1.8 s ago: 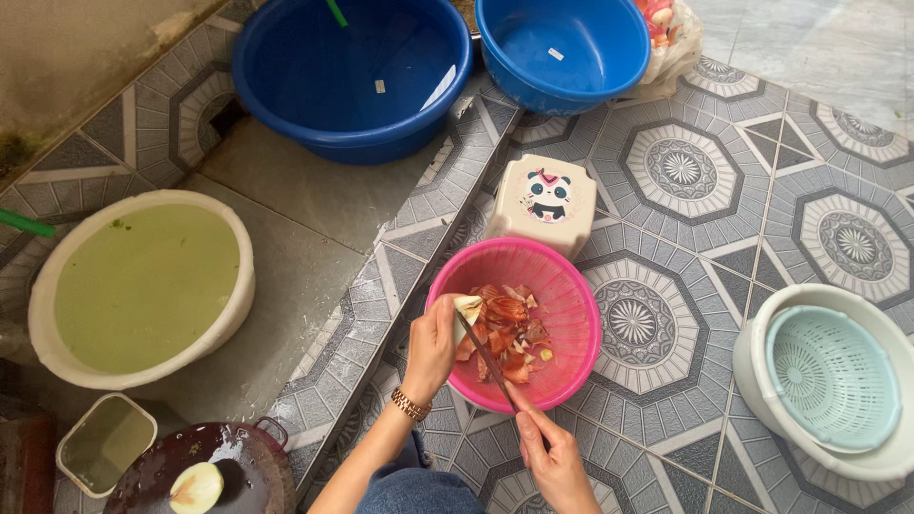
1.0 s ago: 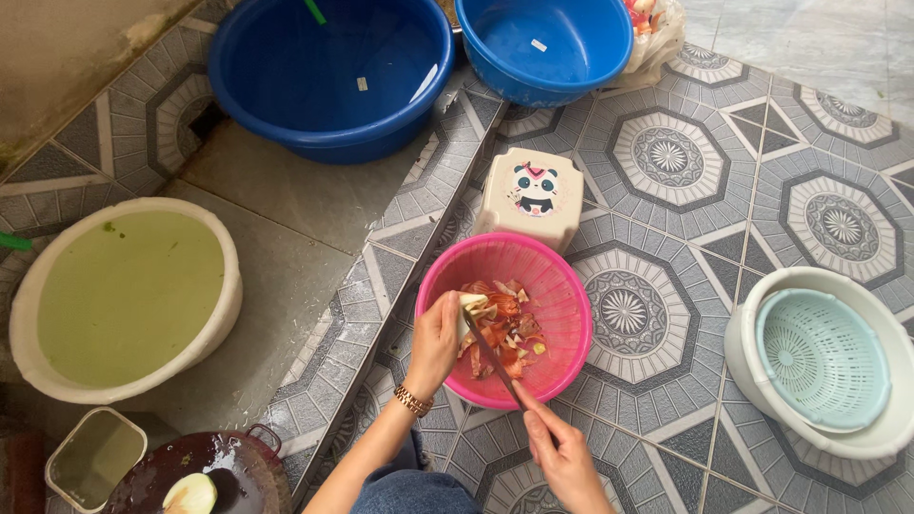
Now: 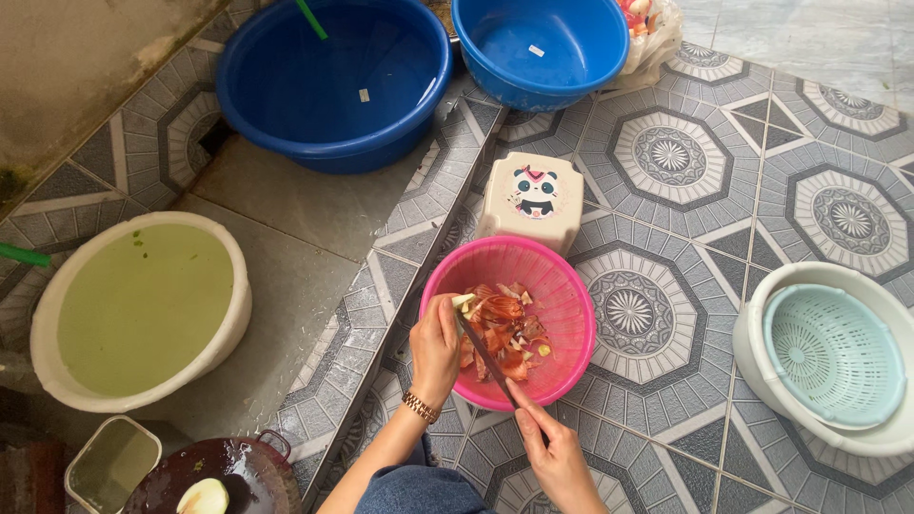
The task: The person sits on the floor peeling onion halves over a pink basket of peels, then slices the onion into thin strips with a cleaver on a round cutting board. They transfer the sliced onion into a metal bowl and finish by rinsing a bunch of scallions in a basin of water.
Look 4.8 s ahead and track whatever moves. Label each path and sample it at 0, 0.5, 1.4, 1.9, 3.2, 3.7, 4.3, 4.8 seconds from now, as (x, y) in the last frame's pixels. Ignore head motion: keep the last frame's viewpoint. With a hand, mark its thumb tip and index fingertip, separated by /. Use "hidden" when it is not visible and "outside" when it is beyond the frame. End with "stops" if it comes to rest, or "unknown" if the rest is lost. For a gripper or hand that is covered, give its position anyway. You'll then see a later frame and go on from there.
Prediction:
long dark kitchen knife: (496, 374) (484, 365) (528, 380) (421, 377) (286, 476) (286, 487) (257, 494) (259, 499)
peeled onion wedge: (461, 306) (453, 303) (455, 315) (155, 504) outside stops
peeled onion half, cut to a wedge: (203, 498) (203, 498) (203, 498) (203, 498) (235, 499) (236, 498) (237, 497) (214, 492)
left hand: (446, 301)/(457, 300) (438, 296)/(448, 294) (435, 305)/(458, 297) (166, 500)/(144, 480) (244, 496)/(235, 492) (250, 495)/(246, 488) (256, 496)/(243, 492) (246, 509)/(230, 507)
right hand: (519, 415)/(514, 386) (495, 407)/(496, 376) (537, 395)/(527, 373) (436, 405)/(427, 373) (299, 485)/(291, 463) (301, 497)/(302, 478) (271, 502)/(278, 486) (278, 513)/(236, 452)

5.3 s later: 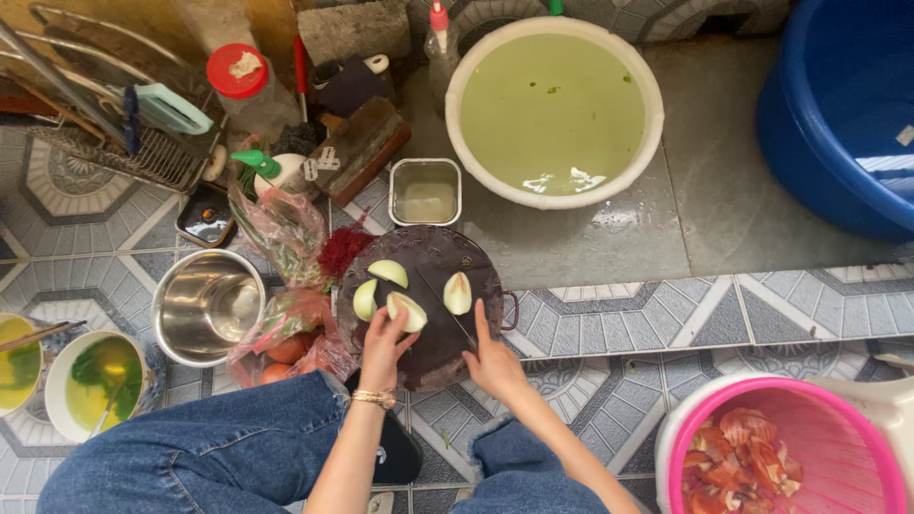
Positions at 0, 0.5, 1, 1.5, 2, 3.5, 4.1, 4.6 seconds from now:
long dark kitchen knife: (464, 331) (591, 358) (710, 497) outside outside (737, 510) outside outside
peeled onion wedge: (407, 311) (554, 295) (776, 424) (817, 459) (799, 453) (791, 452) (800, 455) (788, 447)
left hand: (404, 303)/(409, 297) (547, 274)/(575, 284) (778, 395)/(797, 428) (833, 433)/(834, 459) (797, 420)/(808, 440) (783, 423)/(772, 455) (797, 432)/(796, 447) (785, 426)/(788, 452)
right hand: (460, 351)/(482, 286) (602, 427)/(610, 387) outside outside outside outside outside outside

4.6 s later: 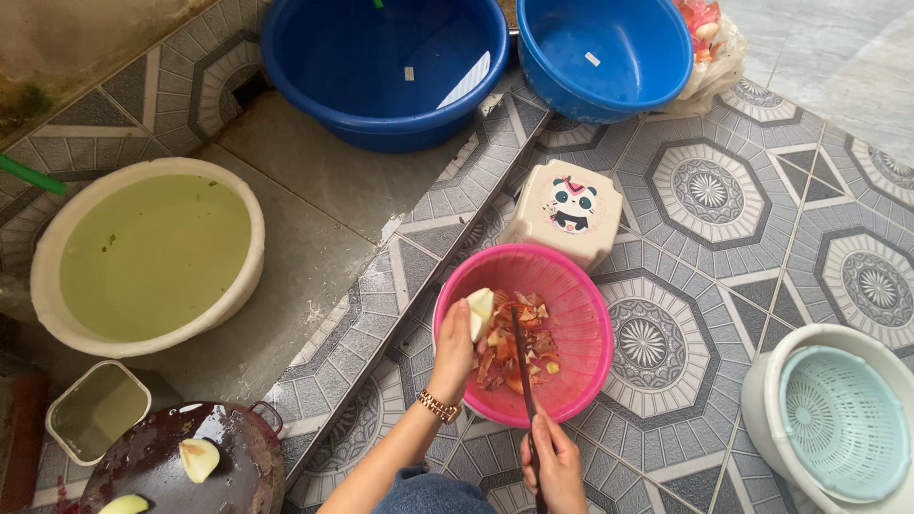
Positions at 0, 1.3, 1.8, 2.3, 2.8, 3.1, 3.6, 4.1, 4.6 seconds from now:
long dark kitchen knife: (527, 388) (496, 397) (529, 355) (437, 359) (391, 376) (399, 382) (341, 386) (369, 383) (384, 388)
peeled onion wedge: (480, 310) (456, 317) (397, 330) (219, 403) (110, 488) (91, 494) (96, 484) (96, 500) (96, 500)
left hand: (464, 302)/(486, 310) (435, 306)/(458, 308) (382, 318)/(407, 307) (243, 392)/(229, 374) (137, 458)/(94, 462) (113, 458)/(105, 448) (127, 461)/(103, 442) (172, 424)/(151, 425) (302, 356)/(297, 351)
right hand: (539, 422)/(529, 399) (517, 425)/(498, 403) (529, 369)/(536, 343) (442, 390)/(444, 355) (403, 409)/(402, 374) (409, 414)/(408, 379) (361, 416)/(355, 381) (378, 414)/(374, 376) (386, 415)/(387, 382)

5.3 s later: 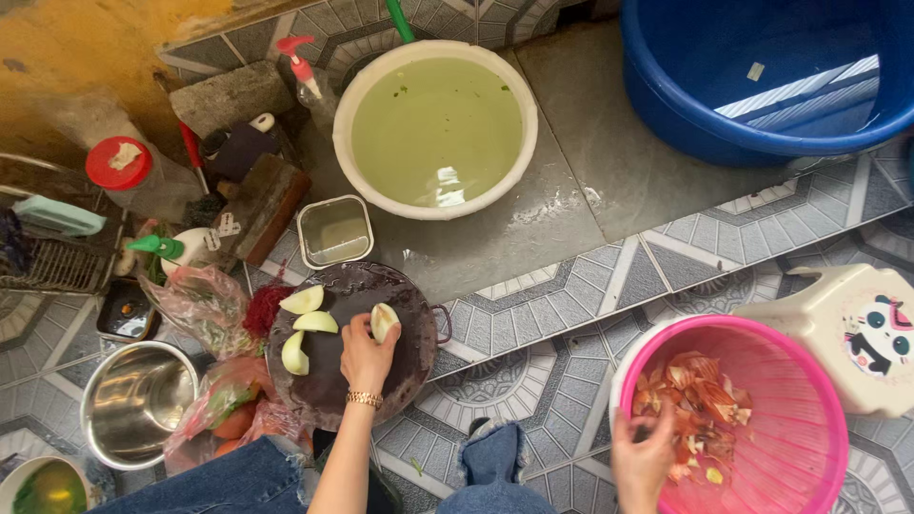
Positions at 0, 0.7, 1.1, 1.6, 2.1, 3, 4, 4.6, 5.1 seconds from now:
long dark kitchen knife: (560, 382) (575, 390) (591, 432) (611, 449) (610, 435) (608, 430) (619, 447) (621, 447) (649, 490)
peeled onion half, cut to a wedge: (383, 323) (544, 330) (606, 372) (633, 389) (634, 371) (628, 363) (630, 381) (629, 383) (618, 377)
pink plastic basket of peels: (734, 420) (670, 428) stops
left hand: (400, 323)/(370, 314) (526, 313)/(556, 305) (596, 338)/(614, 348) (623, 352)/(641, 375) (616, 342)/(640, 361) (611, 338)/(630, 353) (618, 351)/(631, 377) (615, 357)/(616, 376) (602, 347)/(613, 361)
right hand: (616, 402)/(666, 389) (586, 450)/(589, 409) (599, 498)/(602, 459) (621, 511)/(625, 475) (611, 490)/(620, 458) (607, 483)/(613, 451) (621, 502)/(627, 467) (629, 504)/(632, 470) outside/(654, 492)

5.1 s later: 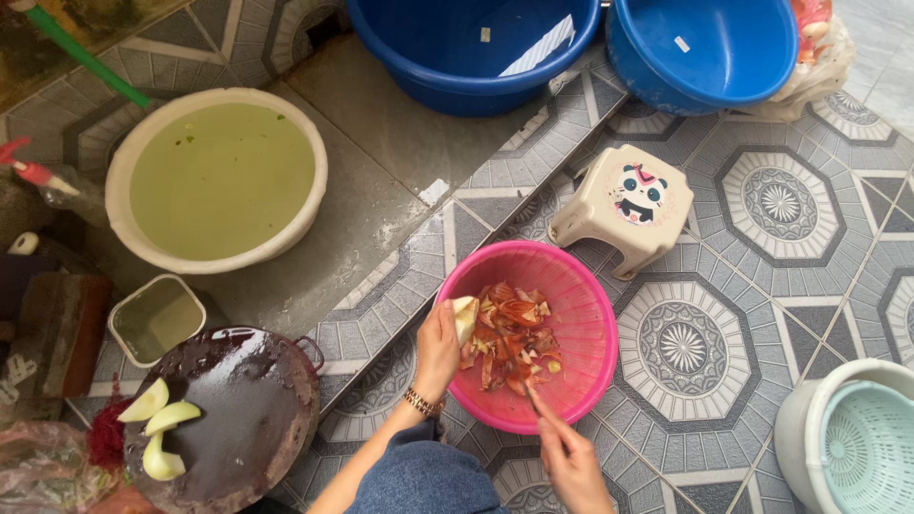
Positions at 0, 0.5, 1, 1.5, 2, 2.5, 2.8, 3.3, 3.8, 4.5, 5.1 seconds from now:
long dark kitchen knife: (531, 393) (533, 304) (532, 309) (529, 300) (525, 299) (500, 301) (403, 277) (284, 201) (206, 162) (327, 339) (313, 429)
peeled onion half, cut to a wedge: (464, 317) (487, 320) (491, 319) (479, 318) (477, 319) (428, 317) (326, 311) (252, 366) (242, 439) (232, 432) (247, 413)
left hand: (447, 301)/(466, 307) (475, 317)/(488, 308) (479, 320)/(491, 307) (464, 308)/(481, 300) (464, 309)/(482, 302) (408, 307)/(435, 287) (339, 329)/(314, 287) (273, 375)/(245, 350) (274, 437)/(225, 427) (249, 429)/(217, 411) (252, 418)/(246, 403)
right hand: (542, 423)/(536, 392) (493, 322)/(499, 323) (498, 323)/(499, 321) (494, 315)/(493, 312) (498, 320)/(498, 316) (505, 346)/(529, 305) (436, 322)/(425, 276) (282, 206)/(276, 191) (206, 186)/(210, 164) (307, 346)/(321, 334) (325, 449)/(335, 433)

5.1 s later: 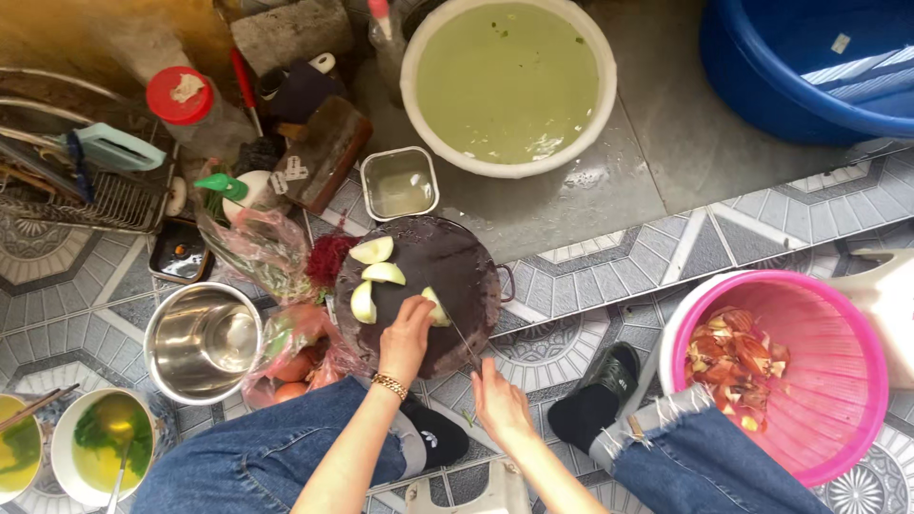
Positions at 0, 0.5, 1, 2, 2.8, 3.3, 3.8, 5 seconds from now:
long dark kitchen knife: (467, 348) (460, 349) (460, 343) (460, 351) (465, 324) (465, 326) (461, 334) (458, 357)
left hand: (435, 311)/(438, 297) (433, 315)/(436, 300) (432, 315)/(436, 301) (431, 316)/(432, 299) (434, 321)/(431, 300) (438, 304)/(426, 285) (415, 321)/(412, 295) (429, 323)/(431, 308)
right hand: (471, 372)/(482, 363) (466, 375)/(477, 370) (466, 371)/(478, 368) (468, 381)/(482, 376) (466, 349)/(481, 344) (470, 360)/(485, 356) (467, 370)/(479, 367) (467, 403)/(479, 399)

